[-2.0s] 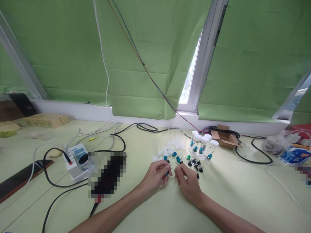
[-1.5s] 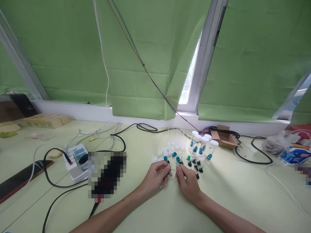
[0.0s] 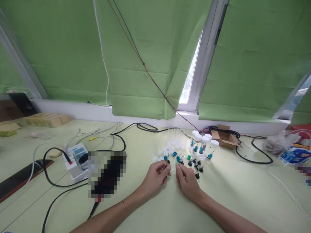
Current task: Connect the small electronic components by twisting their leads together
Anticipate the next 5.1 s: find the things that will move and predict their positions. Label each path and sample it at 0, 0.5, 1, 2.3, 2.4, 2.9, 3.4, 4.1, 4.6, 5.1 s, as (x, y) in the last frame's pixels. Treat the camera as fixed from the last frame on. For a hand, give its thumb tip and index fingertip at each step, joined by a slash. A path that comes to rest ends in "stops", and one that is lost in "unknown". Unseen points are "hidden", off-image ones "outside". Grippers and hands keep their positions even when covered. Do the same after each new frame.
right hand: (176, 166)/(179, 179) (175, 167)/(178, 180) (174, 167)/(177, 180) (173, 169)/(178, 181) stops

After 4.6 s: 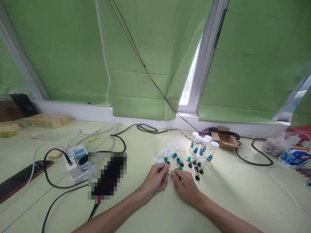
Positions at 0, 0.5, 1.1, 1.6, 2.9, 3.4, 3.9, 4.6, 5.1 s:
left hand: (170, 164)/(166, 176) (170, 164)/(165, 176) (172, 167)/(166, 177) stops

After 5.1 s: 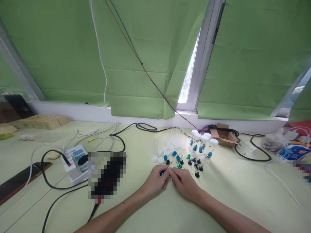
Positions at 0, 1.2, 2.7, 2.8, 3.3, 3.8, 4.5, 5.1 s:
left hand: (173, 167)/(168, 179) (173, 167)/(168, 179) (173, 167)/(168, 179) (173, 167)/(168, 179) (171, 163)/(169, 178) (165, 158)/(168, 169) (167, 160)/(170, 169) (167, 161)/(170, 171)

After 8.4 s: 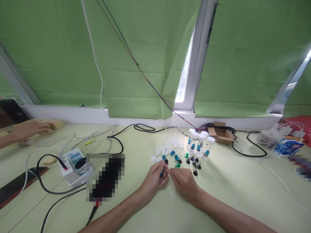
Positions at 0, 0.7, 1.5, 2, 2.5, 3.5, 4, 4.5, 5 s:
left hand: (165, 161)/(167, 171) (165, 163)/(168, 173) (165, 163)/(167, 173) (166, 160)/(171, 167) (166, 159)/(169, 167) (166, 160)/(167, 167) (167, 161)/(170, 165) (169, 162)/(168, 168) (169, 164)/(168, 170)
right hand: (170, 171)/(173, 181) (171, 172)/(172, 182) (170, 167)/(174, 181) (173, 165)/(175, 177) (173, 166)/(174, 177) (172, 168)/(175, 178) (174, 167)/(175, 178) (172, 168)/(175, 177) (171, 168)/(175, 177)

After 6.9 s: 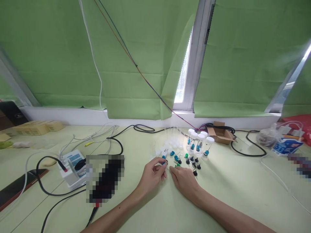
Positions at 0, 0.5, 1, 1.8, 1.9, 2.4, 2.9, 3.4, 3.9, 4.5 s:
right hand: (173, 170)/(174, 176) (179, 160)/(177, 158) (182, 162)/(180, 164) (175, 166)/(173, 168) (174, 166)/(173, 169) (171, 169)/(168, 169) (171, 170)/(170, 170) (172, 169)/(169, 172) (172, 169)/(170, 170) (173, 168)/(168, 171)

